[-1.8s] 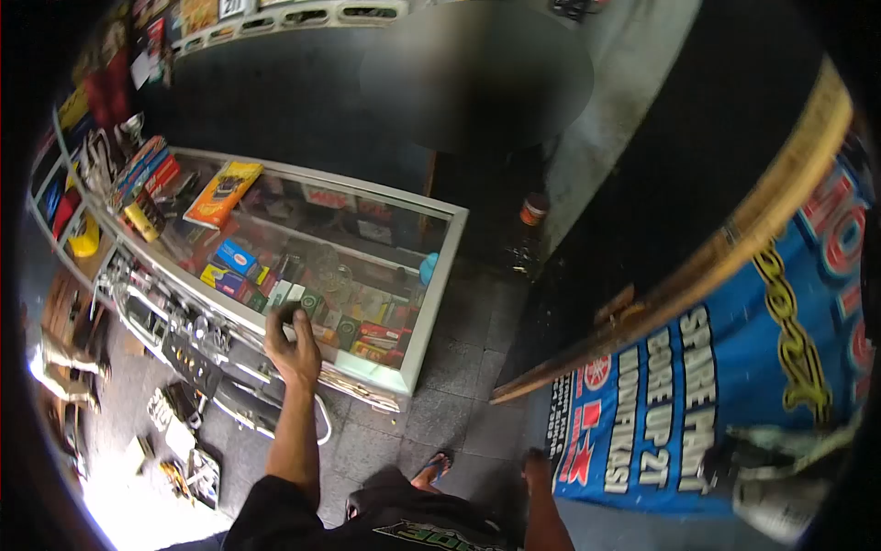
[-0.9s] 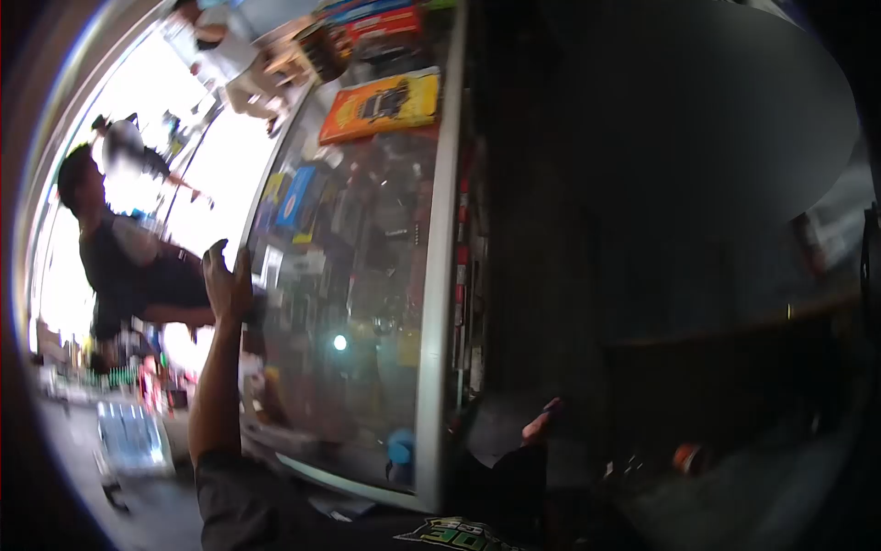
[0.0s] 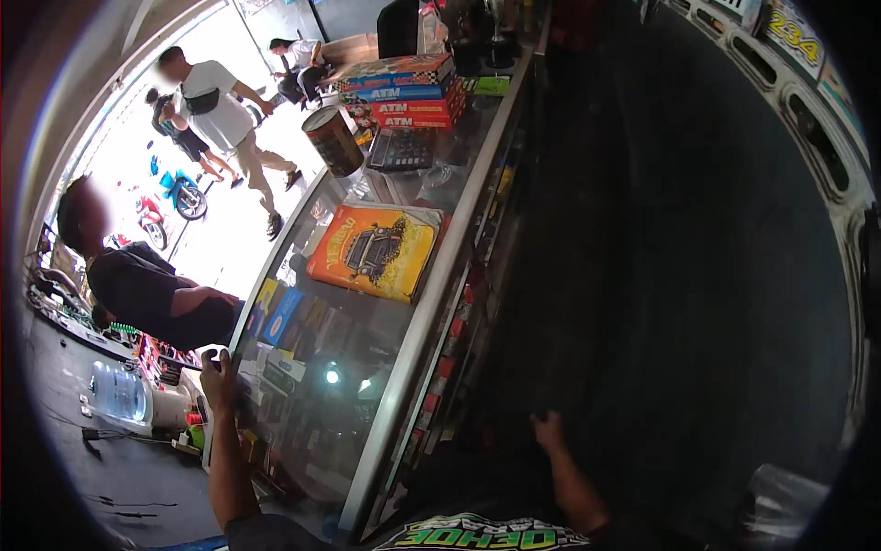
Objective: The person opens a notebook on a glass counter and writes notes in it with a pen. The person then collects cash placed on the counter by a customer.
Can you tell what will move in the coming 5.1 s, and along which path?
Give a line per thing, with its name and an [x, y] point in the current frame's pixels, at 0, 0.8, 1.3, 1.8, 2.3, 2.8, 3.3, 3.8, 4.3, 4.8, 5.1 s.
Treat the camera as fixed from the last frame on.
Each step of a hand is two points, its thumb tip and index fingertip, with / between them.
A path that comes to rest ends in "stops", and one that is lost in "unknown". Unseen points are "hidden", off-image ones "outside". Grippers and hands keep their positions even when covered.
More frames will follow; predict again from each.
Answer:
orange-covered notebook: [376, 251] [373, 246] [368, 255] [348, 350] [319, 375] [312, 381] [297, 389] [303, 376] [297, 374] [293, 388] [293, 404]
left hand: [222, 350]/[214, 351] [415, 292]/[379, 256] [389, 310]/[370, 283] [363, 426]/[332, 445] [297, 469]/[273, 457] [318, 411]/[298, 384] [325, 416]/[298, 386] [355, 393]/[298, 385] [355, 410]/[308, 397] [328, 404]/[315, 407] [320, 423]/[319, 424]
right hand: [533, 412]/[541, 411] [525, 281]/[523, 278] [478, 226]/[468, 216] [421, 297]/[388, 267] [348, 393]/[309, 365] [350, 396]/[326, 356] [336, 336]/[335, 292] [346, 304]/[340, 279] [401, 258]/[390, 248] [376, 321]/[354, 310] [332, 369]/[302, 352]

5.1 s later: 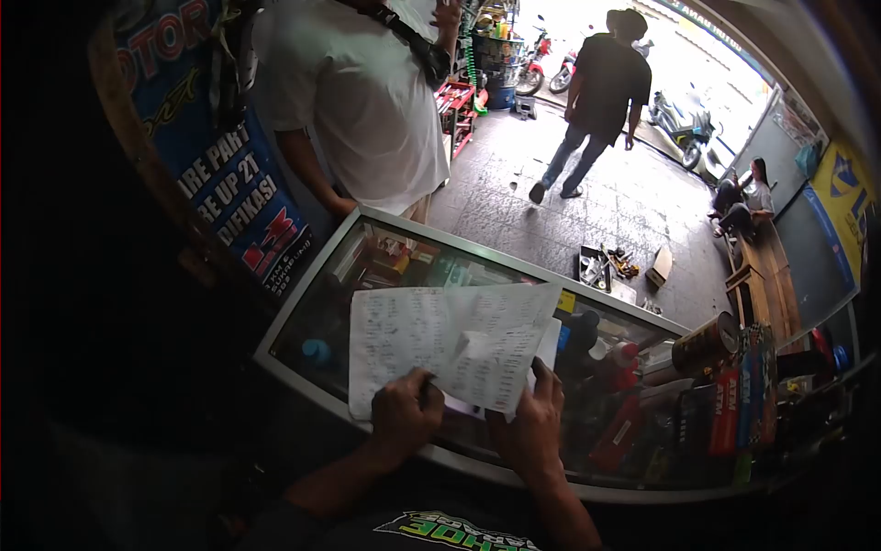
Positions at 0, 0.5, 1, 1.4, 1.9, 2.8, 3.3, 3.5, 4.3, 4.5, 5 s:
orange-covered notebook: [452, 350] [466, 348] [467, 367] [461, 362] [491, 345] [496, 344] [498, 334] [504, 326] stops
black pen: hidden [492, 369] [524, 396] [496, 393] [573, 350] [558, 347] [531, 348] [476, 336] [485, 336] [483, 337] [508, 338]
left hand: [436, 389]/[433, 379] [404, 370]/[423, 333] [417, 323]/[421, 272] [408, 321]/[407, 282] [430, 328]/[423, 296] [457, 322]/[456, 287] [462, 325]/[469, 282] [462, 341]/[458, 328] [465, 341]/[462, 337] stops
right hand: [495, 404]/[510, 371] [467, 387]/[493, 362] [521, 415]/[533, 396] [497, 416]/[505, 386] [563, 363]/[572, 351] [541, 359]/[565, 346] [535, 348]/[542, 343] [479, 349]/[483, 334] [557, 333]/[507, 322] [545, 333]/[499, 325] [494, 337]/[485, 324]

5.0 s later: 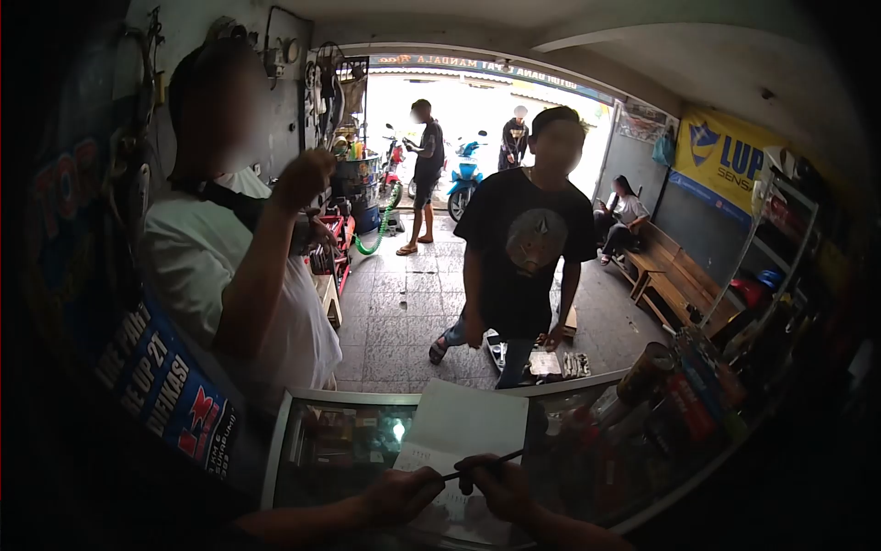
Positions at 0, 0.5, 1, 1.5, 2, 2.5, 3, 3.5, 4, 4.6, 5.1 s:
orange-covered notebook: [465, 448] [460, 457] [462, 456] [463, 460] [459, 464] [452, 463] [440, 460] [447, 461] [439, 463] stops
black pen: [479, 467] [499, 442] [447, 504] [447, 502] [512, 441] [499, 441] [499, 440] [492, 448] [472, 367] [445, 377] [445, 381]
left hand: [440, 489]/[442, 483] [431, 485]/[432, 480] [427, 498]/[420, 490] [430, 484]/[430, 468] [413, 467]/[394, 436] [407, 464]/[398, 434] [400, 455]/[391, 426] [398, 462]/[388, 432] [430, 544]/[461, 512] [438, 535]/[459, 512] [442, 539]/[461, 515]
right hand: [468, 472]/[454, 465] [487, 458]/[477, 470] [456, 512]/[463, 521] [449, 513]/[450, 510] [504, 468]/[528, 462] [496, 482]/[516, 463] [493, 477]/[513, 462] [492, 481]/[509, 464] [466, 390]/[485, 384] [447, 398]/[461, 393] [449, 401]/[460, 395]

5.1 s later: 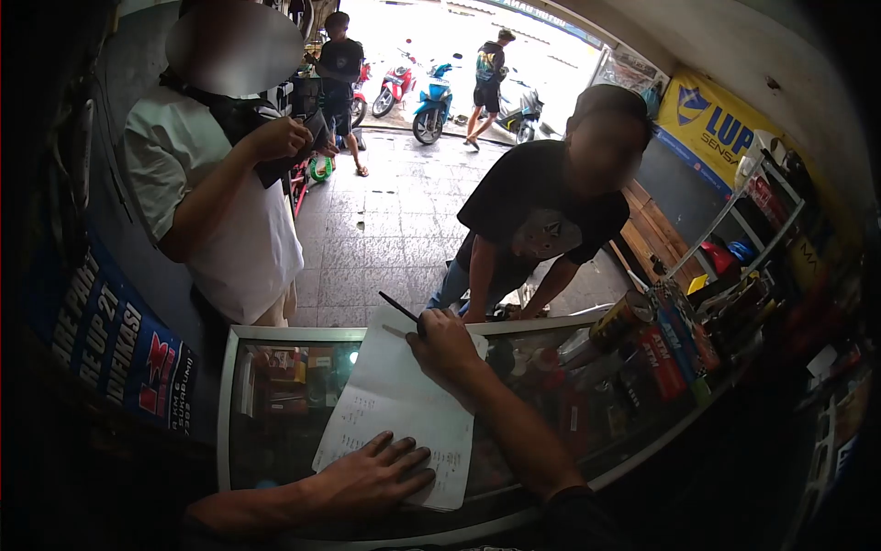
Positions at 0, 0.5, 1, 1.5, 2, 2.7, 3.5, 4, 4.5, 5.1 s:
orange-covered notebook: [398, 408] [401, 414] [400, 422] [403, 417] [385, 421] [392, 419] [408, 417] [399, 417] stops
black pen: [407, 313] [403, 321] [452, 349] [443, 403] [439, 412] [407, 442] [487, 380] [476, 385] [439, 435] [437, 428]
left hand: [412, 498]/[430, 471] [409, 505]/[433, 480] [379, 424]/[369, 396] [384, 434]/[383, 423] [349, 415]/[344, 394] [351, 419]/[348, 394] [366, 407]/[351, 367] [357, 402]/[347, 368] [358, 418]/[344, 394] [354, 420]/[353, 407]
right hand: [413, 336]/[424, 329] [414, 341]/[425, 336] [438, 350]/[437, 360] [413, 408]/[402, 403] [402, 416]/[403, 410] [384, 454]/[378, 408] [471, 366]/[490, 344] [456, 375]/[469, 355] [395, 427]/[387, 409] [396, 424]/[390, 411]

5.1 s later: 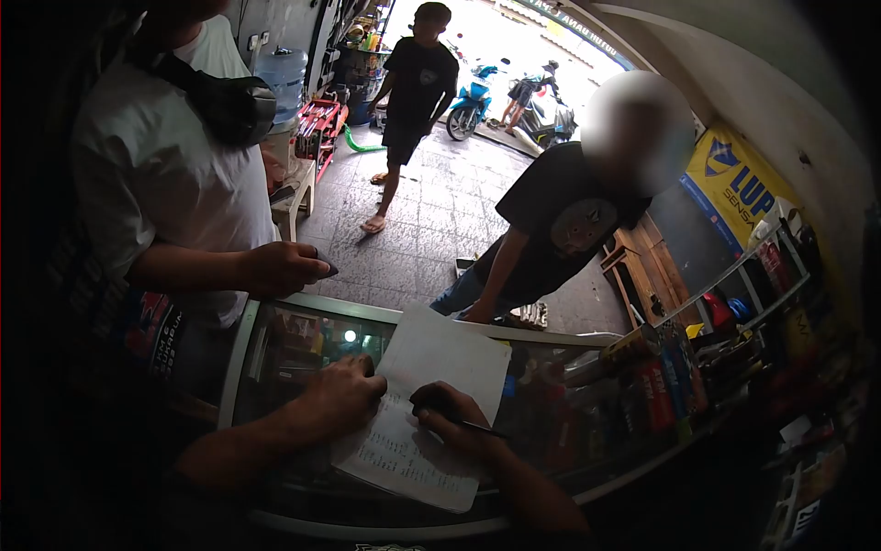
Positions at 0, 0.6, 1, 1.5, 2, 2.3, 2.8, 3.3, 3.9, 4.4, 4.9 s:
black pen: [461, 423] [460, 422] [461, 421] [466, 410] [469, 408] [465, 393] [460, 413] stops
left hand: [377, 404]/[377, 390] [377, 397]/[364, 381] [372, 391]/[357, 376] [370, 392]/[359, 382] [369, 389]/[361, 378] [369, 390]/[367, 373] [383, 412]/[383, 398] stops

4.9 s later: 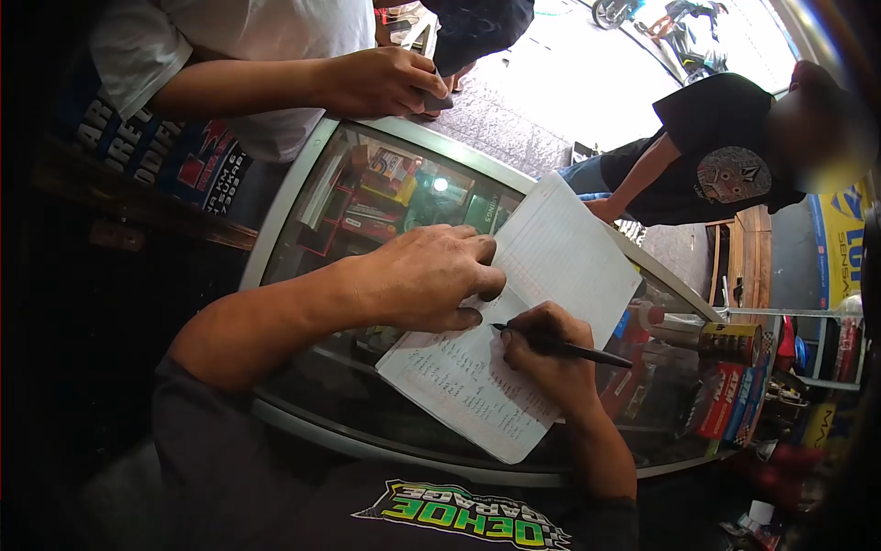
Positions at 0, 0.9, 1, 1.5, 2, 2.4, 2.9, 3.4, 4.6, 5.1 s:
orange-covered notebook: [512, 317] [514, 315] [516, 317] [542, 326] [543, 323] [537, 322] [516, 323] stops
black pen: [562, 346] [561, 341] [562, 341] [541, 337] [583, 317] [674, 354] [590, 345] [580, 356] [568, 364] [559, 375]
right hand: [506, 337]/[514, 328] [507, 333]/[516, 324] [508, 333]/[516, 325] [505, 330]/[516, 320] [551, 317]/[536, 323] [674, 322]/[650, 310] [540, 330]/[533, 319] [525, 346]/[521, 334] [513, 353]/[520, 342] [506, 361]/[513, 354]

